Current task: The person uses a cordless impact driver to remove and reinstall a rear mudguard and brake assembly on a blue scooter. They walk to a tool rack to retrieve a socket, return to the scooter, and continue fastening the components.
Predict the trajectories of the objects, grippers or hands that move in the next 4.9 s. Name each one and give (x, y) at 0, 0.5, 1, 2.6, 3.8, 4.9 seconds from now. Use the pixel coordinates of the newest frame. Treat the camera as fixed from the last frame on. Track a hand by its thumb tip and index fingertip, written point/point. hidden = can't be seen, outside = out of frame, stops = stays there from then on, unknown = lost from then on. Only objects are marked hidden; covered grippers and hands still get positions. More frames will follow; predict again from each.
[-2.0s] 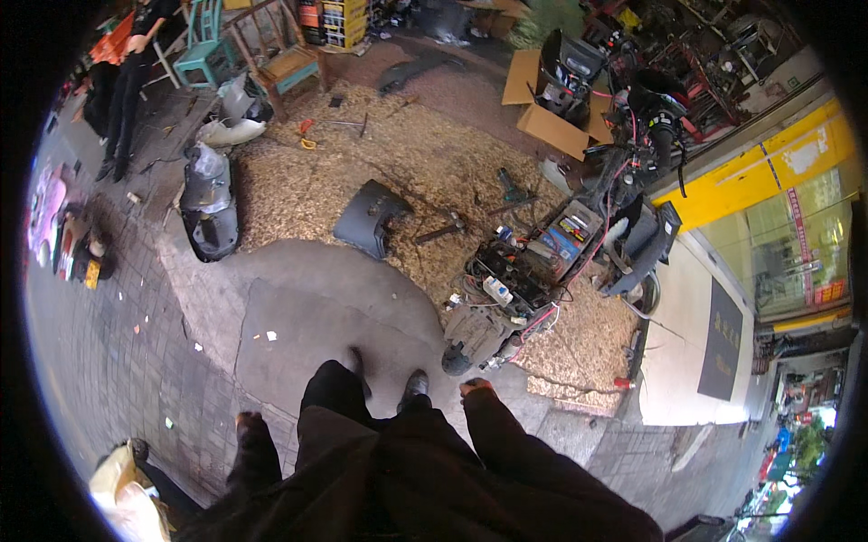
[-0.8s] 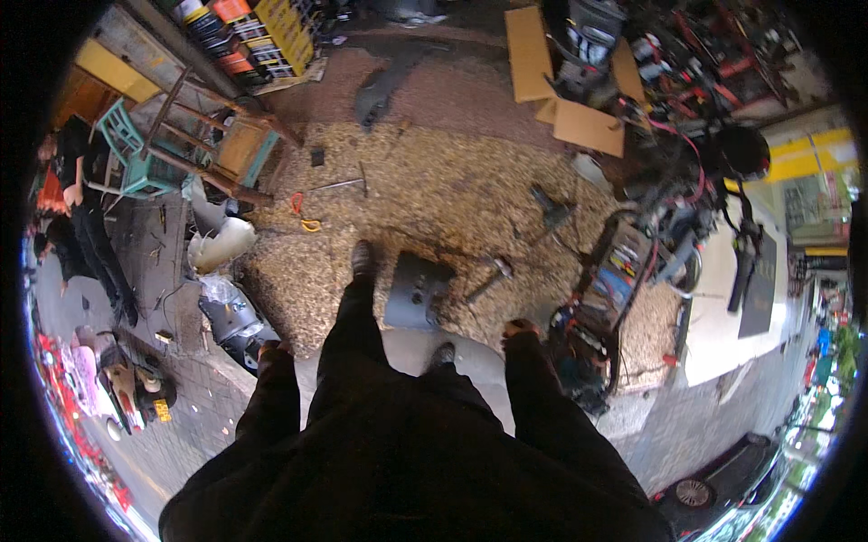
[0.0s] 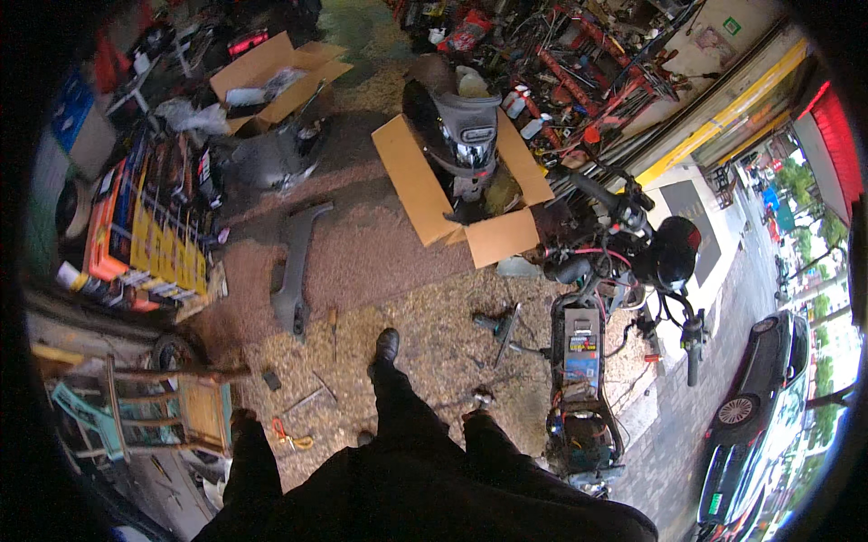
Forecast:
left hand: (254, 404)/(251, 404) (256, 308)/(253, 307) (285, 164)/(284, 162) (389, 119)/(389, 116) (489, 249)/(488, 248) (508, 444)/(511, 442)
right hand: (459, 416)/(463, 415) (448, 296)/(449, 303) (427, 292)/(428, 299) (422, 283)/(420, 290) (366, 403)/(360, 404) (309, 377)/(298, 368)

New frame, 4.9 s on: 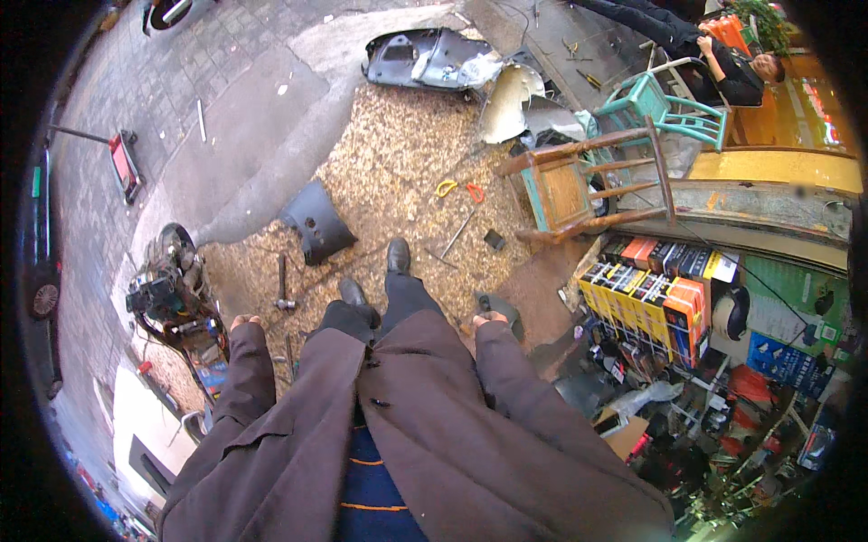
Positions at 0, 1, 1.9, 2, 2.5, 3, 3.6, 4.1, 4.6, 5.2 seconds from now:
left hand: (255, 319)/(252, 319) (243, 289)/(240, 289) (307, 393)/(307, 395) (310, 394)/(311, 394) (356, 408)/(357, 411) (302, 375)/(309, 377) (176, 319)/(180, 325) (117, 292)/(119, 297) (126, 303)/(129, 305) (143, 351)/(148, 351)
right hand: (473, 316)/(483, 312) (474, 252)/(482, 247) (403, 219)/(407, 215) (382, 217)/(385, 212) (304, 225)/(309, 217) (252, 183)/(258, 178) (163, 116)/(166, 113) (125, 124)/(128, 120) (95, 243)/(96, 241) (106, 337)/(106, 333)

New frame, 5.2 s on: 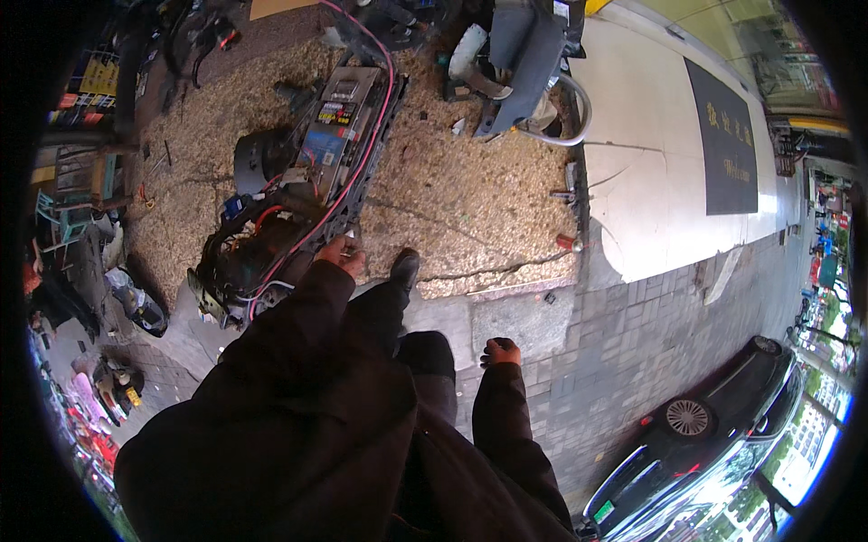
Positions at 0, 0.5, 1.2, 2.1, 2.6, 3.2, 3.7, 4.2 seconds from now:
green cordless impact driver: hidden (458, 70) (458, 70) (450, 70) (447, 70) (521, 107) (442, 329) (389, 493)
left hand: (359, 258)/(355, 250) (433, 175)/(425, 174) (495, 125)/(492, 127) (466, 99)/(469, 102) (456, 110)/(456, 111) (399, 114)/(409, 114) (390, 392)/(389, 389) (417, 508)/(416, 507)
right hand: (489, 339)/(487, 342) (530, 171)/(529, 178) (501, 97)/(502, 98) (444, 76)/(457, 75) (453, 94)/(459, 79) (532, 132)/(501, 100) (465, 317)/(439, 309) (406, 466)/(394, 464)

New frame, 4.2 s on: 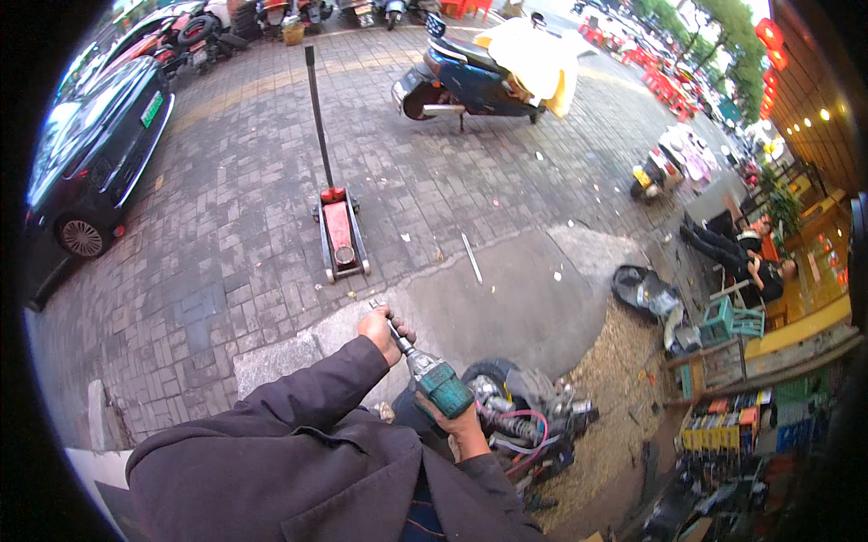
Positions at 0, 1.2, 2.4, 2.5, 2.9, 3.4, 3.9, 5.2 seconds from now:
green cordless impact driver: (439, 389) (465, 131) (447, 125) (445, 126) (441, 129) (445, 132) (463, 131) (462, 141)
left hand: (385, 306)/(389, 313) (428, 118)/(435, 120) (442, 118)/(443, 119) (441, 118)/(442, 118) (438, 116)/(440, 117) (441, 117)/(442, 118) (460, 116)/(462, 117) (464, 124)/(465, 127)
right hand: (419, 399)/(428, 390) (456, 146)/(456, 145) (438, 134)/(440, 135) (436, 134)/(438, 136) (431, 135)/(432, 135) (435, 138)/(436, 138) (456, 131)/(457, 130) (455, 139)/(455, 139)

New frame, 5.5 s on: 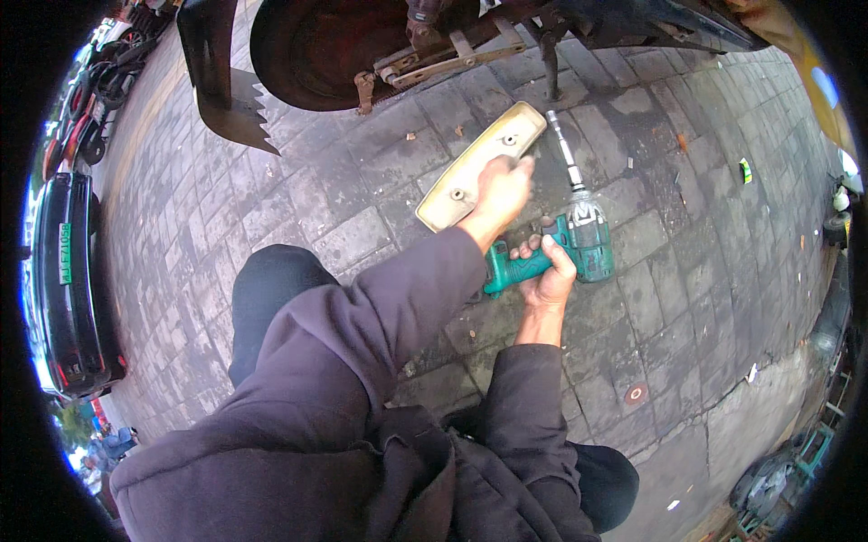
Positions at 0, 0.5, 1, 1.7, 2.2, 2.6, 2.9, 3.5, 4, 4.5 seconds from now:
green cordless impact driver: (572, 247) (589, 274) (598, 280) (599, 286) (493, 193) (457, 174) (455, 177) (497, 230) (529, 287) (446, 319)
long silver swingarm cover with cream underside: (480, 165) (487, 174) (563, 167) (559, 176) (567, 176) stops
left hand: (529, 162)/(521, 166) (442, 204)/(433, 191) (491, 175)/(478, 167) (550, 199)/(545, 193) (449, 91)/(466, 93) (439, 83)/(448, 87) (440, 83)/(447, 86) (470, 133)/(458, 118) (414, 138)/(425, 145) (371, 116)/(376, 121)
right hand: (547, 238)/(543, 221) (572, 268)/(565, 249) (580, 278)/(573, 256) (577, 292)/(567, 268) (461, 203)/(463, 191) (433, 184)/(438, 176) (426, 184)/(430, 175) (469, 234)/(466, 225) (517, 288)/(521, 295) (382, 131)/(408, 132)

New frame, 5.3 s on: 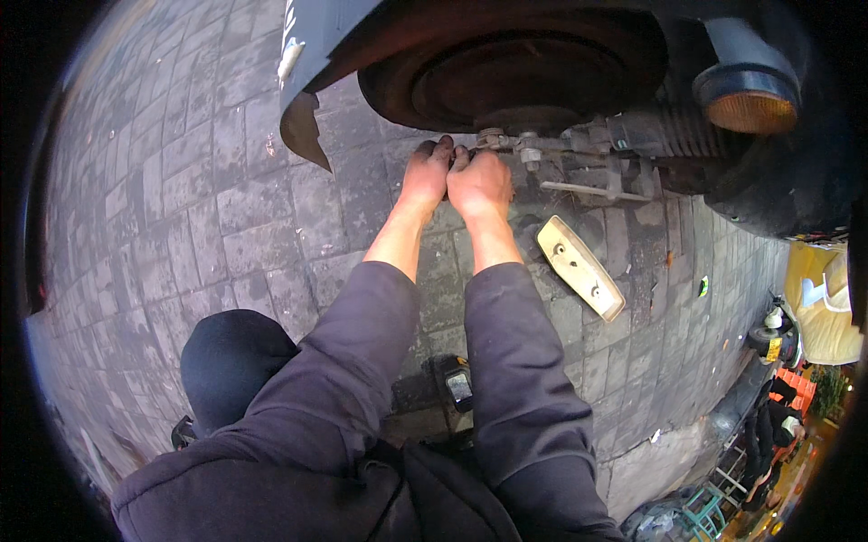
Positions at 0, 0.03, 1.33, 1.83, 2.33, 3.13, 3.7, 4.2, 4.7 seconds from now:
left hand: (445, 139)/(451, 154) (446, 137)/(453, 152) (444, 136)/(444, 154) (438, 141)/(444, 161) (449, 129)/(442, 142) (445, 143)/(446, 146) (441, 141)/(442, 144) (439, 144)/(441, 149) (395, 144)/(400, 145)

